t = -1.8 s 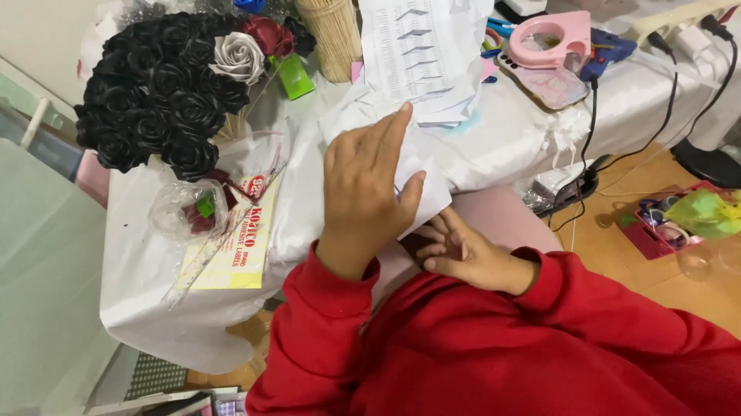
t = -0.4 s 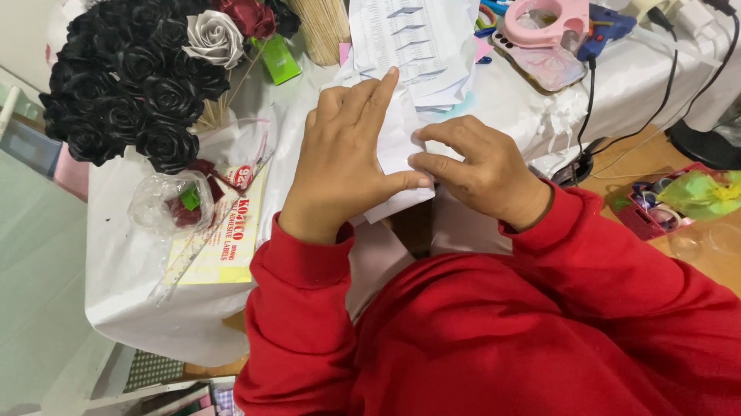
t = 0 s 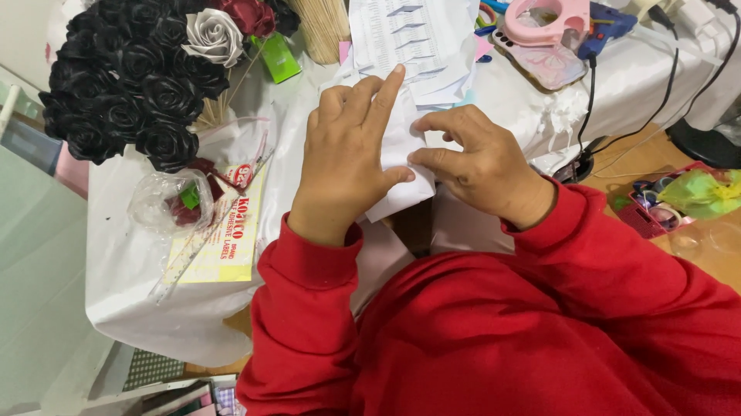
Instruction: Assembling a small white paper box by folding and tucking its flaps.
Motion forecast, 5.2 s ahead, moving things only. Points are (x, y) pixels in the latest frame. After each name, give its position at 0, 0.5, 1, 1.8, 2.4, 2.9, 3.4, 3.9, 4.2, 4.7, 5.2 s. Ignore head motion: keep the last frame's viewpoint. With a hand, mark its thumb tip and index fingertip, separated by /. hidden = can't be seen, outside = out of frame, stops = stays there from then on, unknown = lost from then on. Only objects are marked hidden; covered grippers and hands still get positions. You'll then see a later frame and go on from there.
small white paper box: (391, 155) (393, 155) (394, 156) (389, 153) (390, 151) (388, 149) (399, 137) (405, 147) (410, 152) (408, 157) (410, 166)
left hand: (413, 175)/(398, 72) (414, 177)/(401, 74) (416, 177)/(403, 75) (421, 160)/(392, 72) (418, 157)/(391, 67) (418, 129)/(387, 68) (445, 197)/(396, 173) (445, 210)/(405, 179) (452, 207)/(432, 186) (458, 209)/(442, 186) (472, 221)/(445, 169)
right hand: (412, 159)/(415, 155) (423, 157)/(416, 155) (426, 152)/(421, 146) (630, 54)/(627, 43) (550, 126)/(548, 106) (565, 102)/(563, 96) (468, 173)/(471, 142) (452, 185)/(460, 158) (458, 188)/(462, 165) (467, 184)/(470, 180) (465, 189)/(470, 176)

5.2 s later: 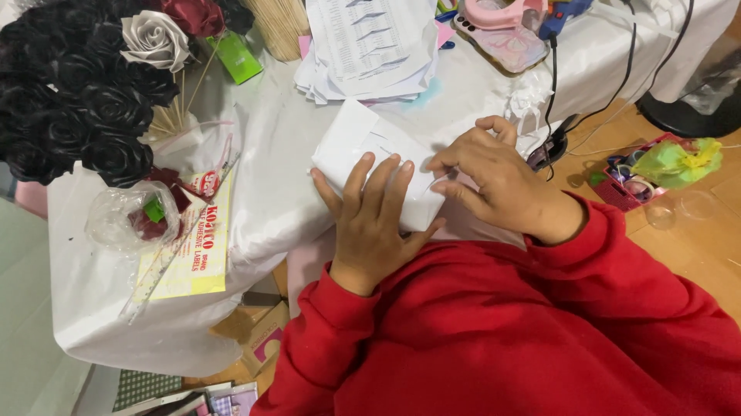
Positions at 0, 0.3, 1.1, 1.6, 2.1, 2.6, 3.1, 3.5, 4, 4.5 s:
left hand: (444, 215)/(411, 165) (444, 214)/(417, 162) (447, 212)/(414, 163) (450, 221)/(407, 161) (449, 218)/(409, 162) (446, 219)/(407, 163) (444, 218)/(411, 163) (441, 218)/(408, 165) (438, 217)/(409, 164) (428, 216)/(423, 198)
right hand: (434, 183)/(438, 170) (426, 219)/(437, 190) (422, 201)/(429, 195) (422, 198)/(423, 192) (416, 203)/(417, 188) (418, 196)/(419, 189) (416, 189)/(414, 189) (424, 187)/(420, 185) (427, 184)/(422, 182) (428, 178)/(426, 177)

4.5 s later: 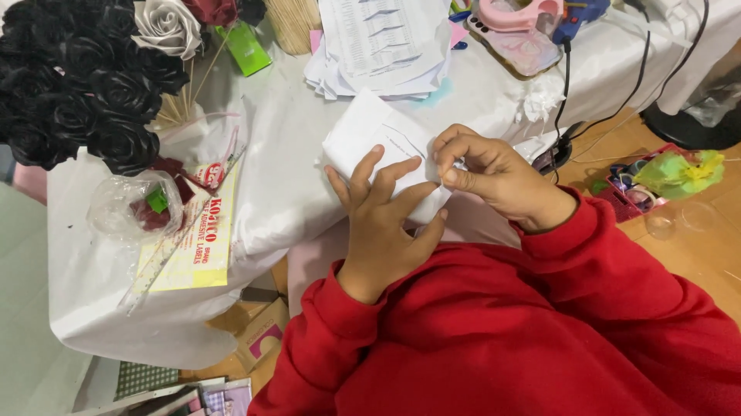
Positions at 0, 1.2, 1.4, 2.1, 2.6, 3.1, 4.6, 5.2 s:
small white paper box: (383, 156) (385, 153) (389, 154) (392, 158) (395, 160) (396, 159) (413, 158) (411, 160)
left hand: (440, 213)/(436, 195) (438, 209)/(434, 195) (439, 211)/(433, 199) (434, 207)/(431, 197) (438, 209)/(433, 197) (455, 205)/(437, 162) (394, 214)/(350, 170) (391, 217)/(332, 168)
right hand: (441, 176)/(438, 175) (454, 163)/(457, 167) (479, 140)/(475, 145) (543, 88)/(549, 89) (538, 86)/(566, 77) (418, 216)/(471, 144) (394, 199)/(399, 175) (396, 217)/(403, 202)

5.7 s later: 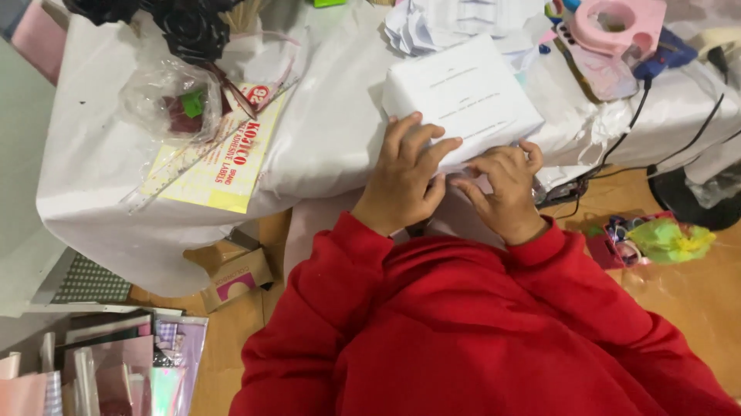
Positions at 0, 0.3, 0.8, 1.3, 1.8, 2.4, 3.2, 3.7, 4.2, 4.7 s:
left hand: (439, 175)/(458, 140) (433, 168)/(458, 134) (431, 166)/(458, 132) (430, 164)/(456, 129) (428, 160)/(454, 127) (437, 177)/(434, 152) (442, 187)/(443, 190) (448, 186)/(453, 185) (447, 181)/(452, 180) (440, 177)/(447, 180)
right hand: (453, 178)/(468, 164) (449, 176)/(461, 166) (445, 176)/(458, 170) (441, 180)/(456, 171) (440, 183)/(457, 181) (455, 178)/(456, 161) (457, 206)/(453, 206) (444, 208)/(445, 203) (452, 199)/(452, 201) (460, 200)/(460, 202)

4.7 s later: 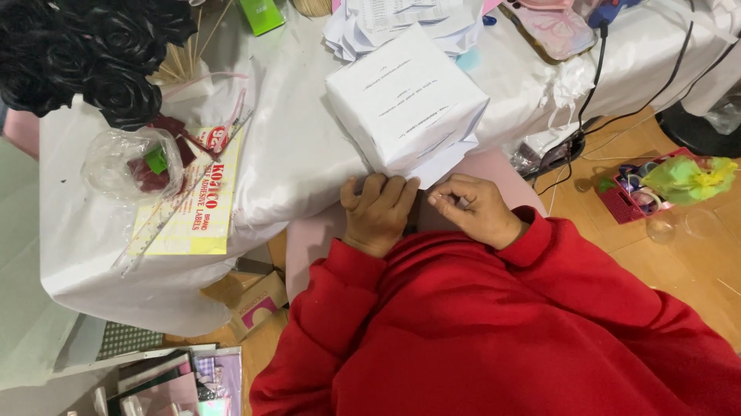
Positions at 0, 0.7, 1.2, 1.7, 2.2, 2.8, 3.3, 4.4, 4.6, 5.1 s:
small white paper box: (405, 102) (405, 102) (405, 102) (405, 102) (405, 102) (403, 101) (404, 106) (394, 114) stops
left hand: (403, 185)/(413, 185) (390, 184)/(405, 179) (382, 181)/(397, 178) (392, 189)/(397, 186) (412, 185)/(393, 185) (380, 163)/(349, 138) (362, 178)/(329, 148) (372, 182)/(371, 151) (366, 179)/(375, 154) (374, 180)/(380, 164)
right hand: (433, 200)/(433, 202) (464, 182)/(472, 186) (593, 85)/(576, 88) (564, 93)/(565, 91) (452, 157)/(504, 83) (450, 150)/(480, 83) (473, 133)/(495, 77) (440, 163)/(430, 154) (442, 175)/(429, 157) (415, 170)/(414, 147)

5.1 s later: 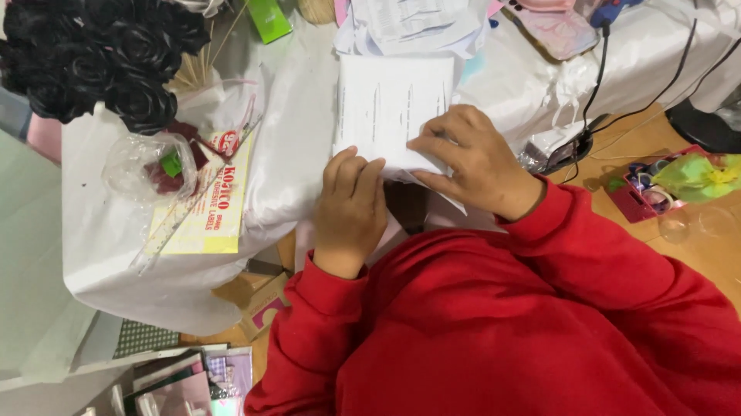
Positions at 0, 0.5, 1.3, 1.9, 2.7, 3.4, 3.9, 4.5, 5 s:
small white paper box: (394, 116) (398, 121) (397, 120) (394, 118) (396, 118) (394, 118) (394, 130) (367, 118) (360, 117)
left hand: (375, 177)/(381, 162) (389, 184)/(381, 182) (371, 176)/(373, 182) (353, 162)/(362, 157) (362, 167)/(372, 168) (353, 143)/(313, 112) (381, 137)/(324, 113) (371, 145)/(277, 103) (360, 150)/(275, 116)
right hand: (414, 167)/(413, 145) (412, 173)/(413, 150) (411, 172)/(404, 149) (403, 161)/(404, 147) (406, 162)/(405, 148) (405, 171)/(407, 159) (414, 182)/(402, 175) (403, 182)/(400, 168) (390, 174)/(399, 169)

